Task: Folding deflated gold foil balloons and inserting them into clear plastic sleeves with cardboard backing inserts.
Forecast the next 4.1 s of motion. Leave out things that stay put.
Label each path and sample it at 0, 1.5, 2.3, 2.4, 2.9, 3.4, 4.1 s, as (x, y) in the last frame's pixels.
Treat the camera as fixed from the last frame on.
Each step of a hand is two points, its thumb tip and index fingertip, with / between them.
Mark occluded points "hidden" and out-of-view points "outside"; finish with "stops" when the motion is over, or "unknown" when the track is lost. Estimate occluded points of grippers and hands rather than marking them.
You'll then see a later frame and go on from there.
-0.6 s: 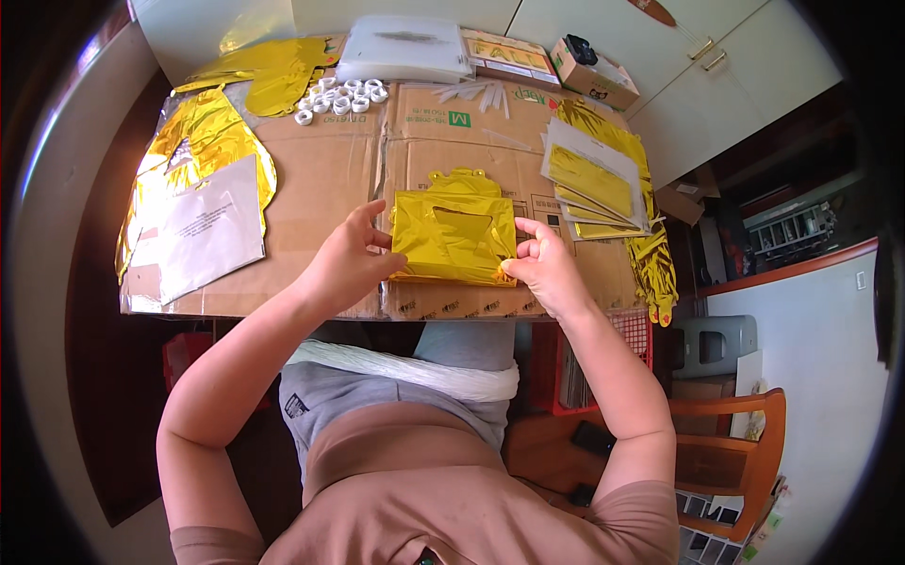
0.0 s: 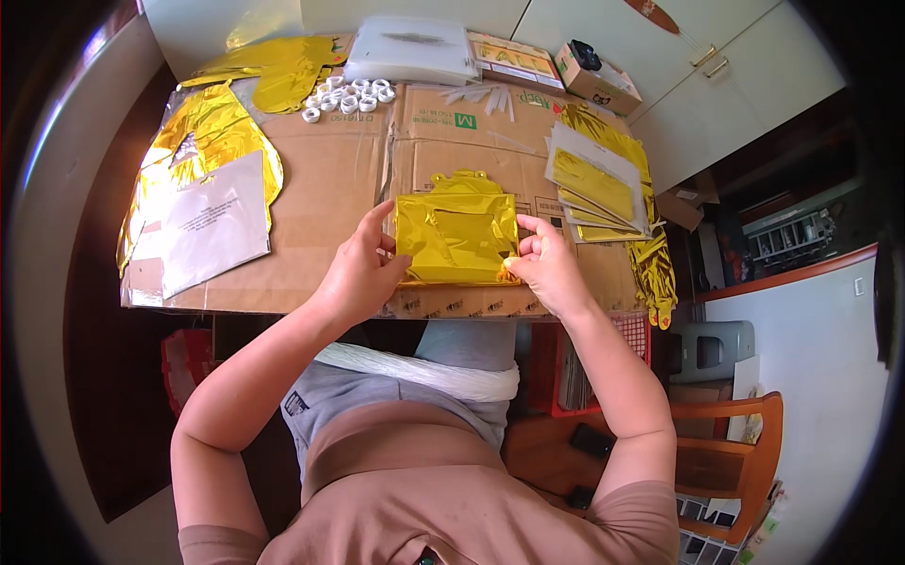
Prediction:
left hand: (401, 262)/(386, 203) (398, 263)/(387, 208) (463, 272)/(434, 207) stops
right hand: (506, 260)/(511, 220) (511, 267)/(518, 231) (511, 266)/(517, 231) (512, 268)/(516, 233) (453, 252)/(472, 204) (475, 258)/(494, 208) (490, 332)/(505, 278)

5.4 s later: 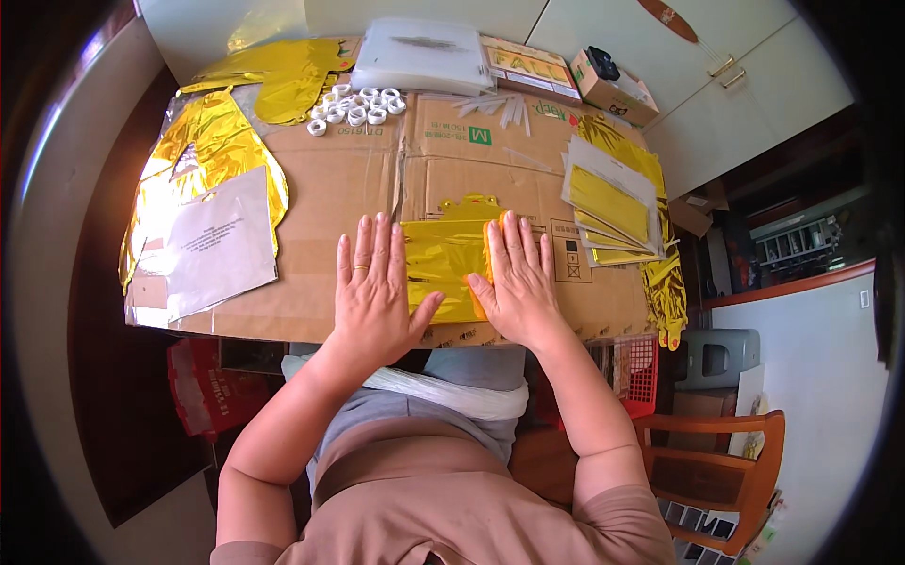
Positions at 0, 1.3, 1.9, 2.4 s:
folded gold foil balloon: (447, 264) (469, 266) stops
left hand: (435, 295)/(398, 226) (479, 297)/(472, 239) unknown
right hand: (472, 276)/(498, 221) (480, 227)/(474, 195) (487, 221)/(481, 205) (497, 253)/(485, 228)

